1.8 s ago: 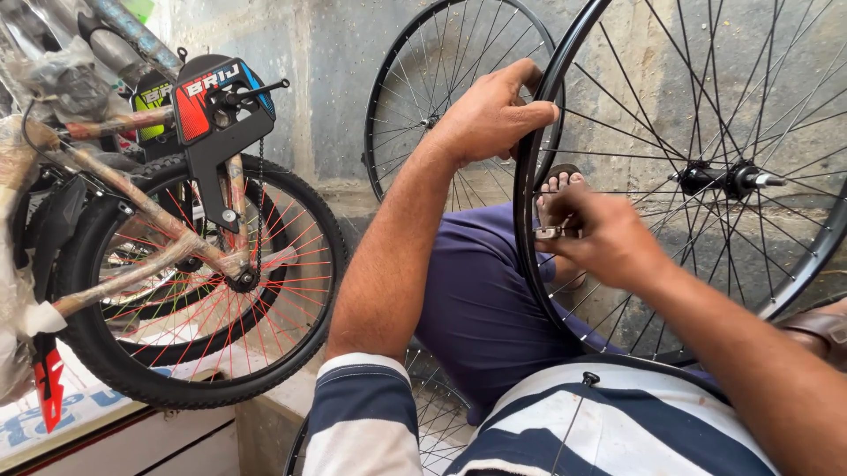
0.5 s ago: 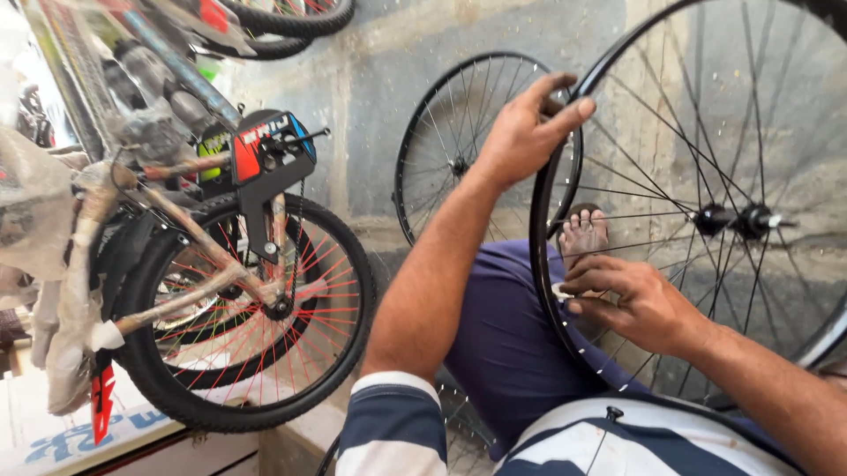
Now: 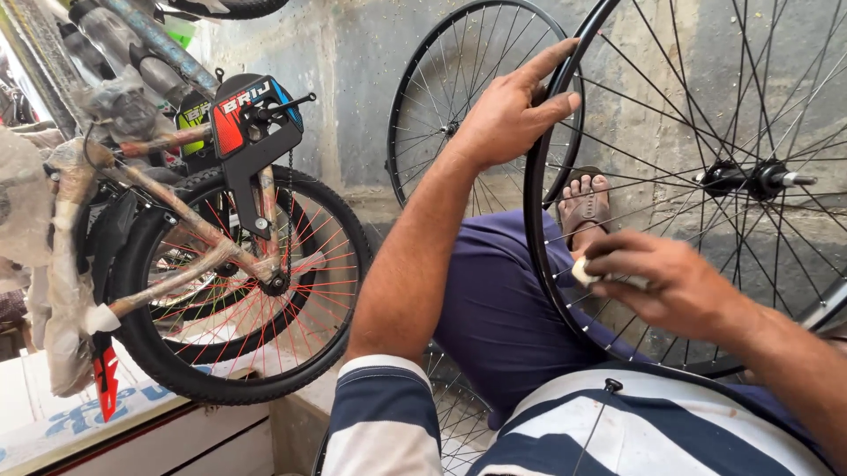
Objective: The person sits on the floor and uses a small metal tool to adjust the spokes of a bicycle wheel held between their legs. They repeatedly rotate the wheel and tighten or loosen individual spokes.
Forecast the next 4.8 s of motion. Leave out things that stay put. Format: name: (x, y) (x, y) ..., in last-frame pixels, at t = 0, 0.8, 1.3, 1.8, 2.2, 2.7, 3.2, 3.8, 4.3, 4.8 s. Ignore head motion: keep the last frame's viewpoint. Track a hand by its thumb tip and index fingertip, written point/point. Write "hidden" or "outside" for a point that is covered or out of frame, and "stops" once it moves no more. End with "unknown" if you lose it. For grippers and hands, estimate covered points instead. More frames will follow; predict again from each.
black spoked bicycle wheel: (738, 178) (746, 140) (724, 135) (715, 152) (714, 156) (696, 156) (719, 164) (726, 150) (737, 157) (724, 196)
small metal spoke wrench: (586, 272) (597, 163) (541, 185) (543, 210) (536, 208) (552, 279) (534, 235) (548, 230) (574, 302) (577, 307)
left hand: (573, 106)/(567, 42) (569, 108)/(561, 29) (561, 72)/(537, 23) (550, 64)/(522, 10) (545, 67)/(517, 14) (532, 77)/(526, 18) (548, 83)/(543, 20) (585, 13)/outside (562, 73)/(557, 13) (553, 121)/(548, 57)
right hand: (595, 298)/(587, 279) (603, 190)/(605, 165) (543, 198)/(535, 178) (542, 224)/(552, 185) (547, 233)/(538, 199) (559, 299)/(549, 280) (539, 243)/(538, 232) (552, 254)/(544, 222) (583, 325)/(567, 298) (580, 327)/(572, 302)

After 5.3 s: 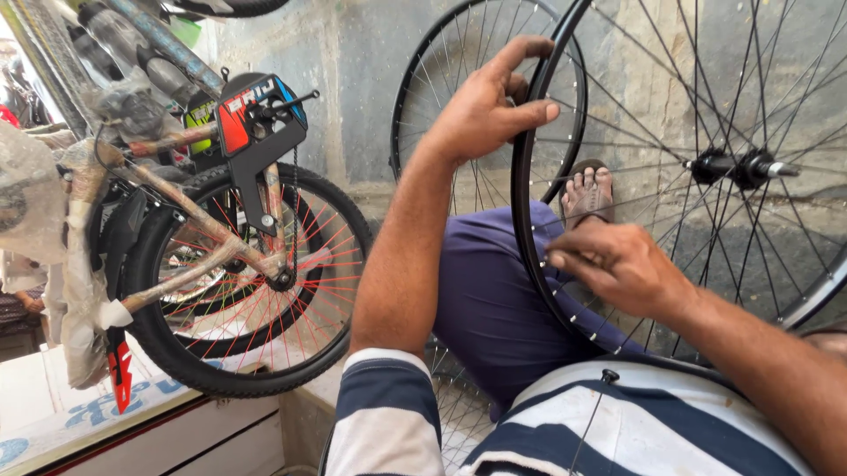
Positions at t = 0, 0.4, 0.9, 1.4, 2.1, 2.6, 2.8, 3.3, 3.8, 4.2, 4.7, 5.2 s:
black spoked bicycle wheel: (731, 168) (748, 134) (741, 128) (742, 125) (744, 122) (740, 112) (735, 114) (740, 124) (740, 127) (742, 125) (760, 124) (762, 133)
small metal spoke wrench: (553, 259) (564, 232) (566, 232) (621, 284) (583, 248) (585, 239) (581, 204) (568, 224) (564, 217) (573, 239) (585, 205) (575, 229)
left hand: (557, 113)/(551, 48) (569, 76)/(565, 20) outside (571, 44)/(559, 2) (577, 43)/outside (569, 50)/(557, 13) (561, 75)/(545, 34) (563, 86)/(548, 45) (563, 88)/(547, 47) (591, 32)/outside (569, 123)/(571, 6) (571, 132)/(575, 15)
right hand: (563, 263)/(558, 255) (573, 254)/(554, 213) (569, 247)/(556, 228) (629, 297)/(613, 283) (584, 260)/(576, 246) (601, 257)/(586, 240) (589, 225)/(577, 203) (571, 240)/(569, 207) (562, 246)/(551, 201) (581, 259)/(576, 242) (597, 222)/(586, 202) (587, 242)/(578, 204)

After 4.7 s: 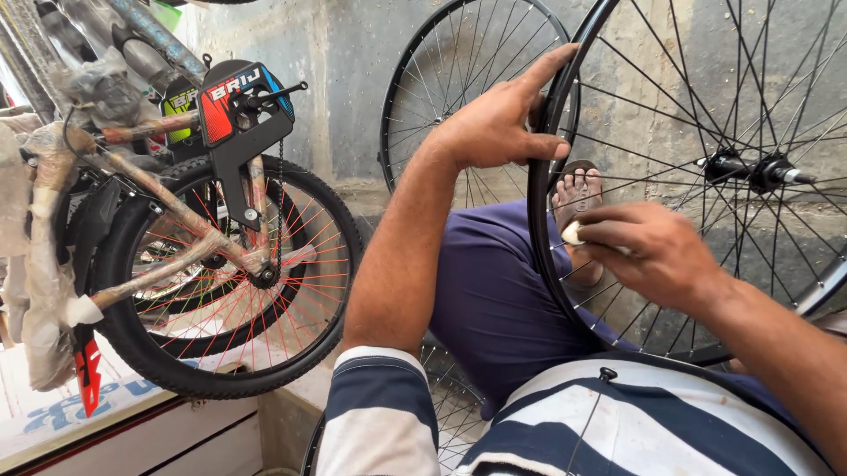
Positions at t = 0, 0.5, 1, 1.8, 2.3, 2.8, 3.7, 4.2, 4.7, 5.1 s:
black spoked bicycle wheel: (744, 171) (745, 181) (745, 184) (747, 189) stops
small metal spoke wrench: (574, 234) (563, 254) (563, 256) (567, 258) (566, 261) (566, 257) (564, 255) (570, 266) stops
left hand: (563, 154)/(569, 40) (564, 163)/(573, 50) (564, 166)/(570, 55) (564, 170)/(572, 59) (568, 171)/(575, 61) (566, 159)/(567, 62) (585, 123)/(586, 44) stops
right hand: (585, 252)/(575, 232) (575, 267)/(567, 230) (555, 279)/(549, 256) (561, 277)/(577, 253) (578, 259)/(572, 236) (563, 273)/(565, 255) (577, 261)/(570, 252) (563, 288)/(559, 273) (583, 275)/(581, 245) (584, 279)/(572, 244)

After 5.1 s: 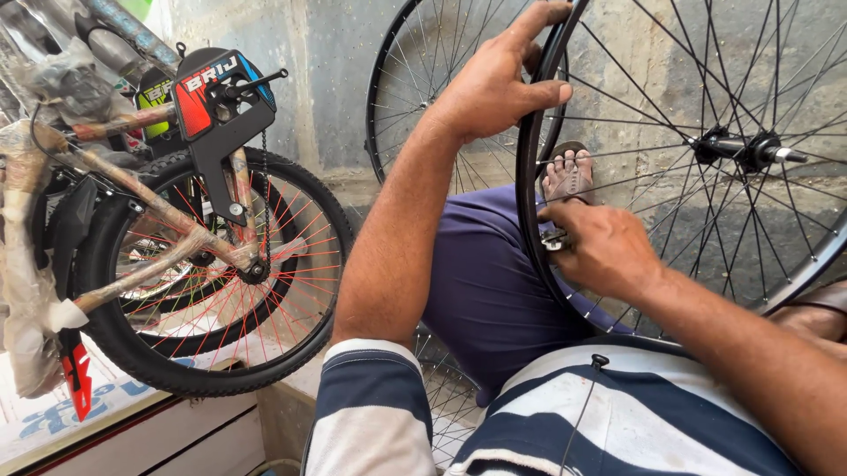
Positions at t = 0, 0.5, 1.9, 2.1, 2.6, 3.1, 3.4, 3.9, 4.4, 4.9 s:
small metal spoke wrench: (553, 239) (550, 240) (560, 258) (571, 271) (591, 232) (552, 227) (552, 224) (553, 224) (558, 221) (553, 241)
left hand: (565, 93)/(565, 2) (565, 96)/(568, 7) (589, 48)/outside (561, 90)/outside (560, 103)/(561, 5) (561, 105)/(559, 13) (565, 104)/(567, 4) (566, 106)/(569, 8) (577, 103)/outside (611, 11)/outside
right hand: (569, 252)/(556, 217) (559, 236)/(552, 218) (565, 280)/(566, 260) (585, 294)/(580, 280) (590, 254)/(598, 231) (550, 248)/(542, 226) (553, 242)/(546, 227) (564, 246)/(569, 237) (565, 241)/(553, 196) (560, 260)/(553, 233)

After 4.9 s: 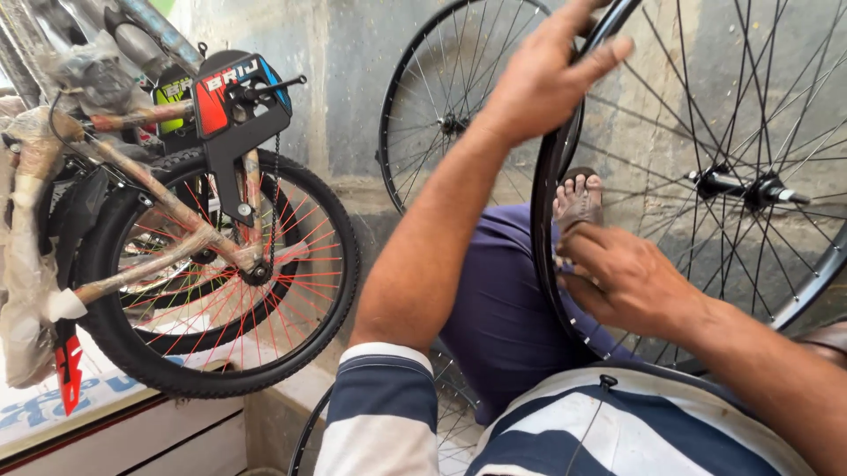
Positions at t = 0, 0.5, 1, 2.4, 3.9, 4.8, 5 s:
small metal spoke wrench: (561, 263) (591, 287) (562, 262) (559, 262) (558, 252) (567, 232) (546, 244)
left hand: (631, 45)/outside (587, 125)/(593, 35) (581, 129)/(574, 61) (584, 127)/(586, 48) (598, 88)/(585, 27) (561, 135)/(567, 58) (566, 130)/(555, 67)
right hand: (567, 282)/(562, 255) (598, 311)/(596, 290) (571, 274)/(563, 261) (561, 283)/(553, 242) (565, 257)/(560, 222) (571, 255)/(568, 233) (566, 247)/(556, 239)

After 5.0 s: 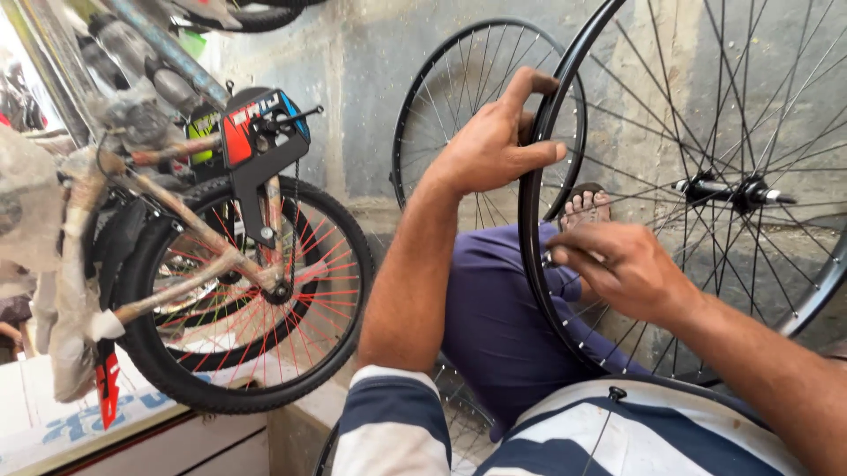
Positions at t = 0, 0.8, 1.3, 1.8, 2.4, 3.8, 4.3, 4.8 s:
left hand: (562, 146)/(549, 89) (577, 95)/(556, 86) (573, 103)/(553, 94) (571, 106)/(550, 97) (578, 106)/(558, 90) (579, 106)/(557, 92) (585, 103)/(560, 85) (598, 69)/(572, 51)
right hand: (572, 257)/(562, 250) (557, 277)/(549, 257) (563, 287)/(568, 271) (559, 267)/(561, 248) (555, 291)/(543, 252) (571, 273)/(562, 257) (580, 287)/(574, 257) (573, 266)/(571, 236)

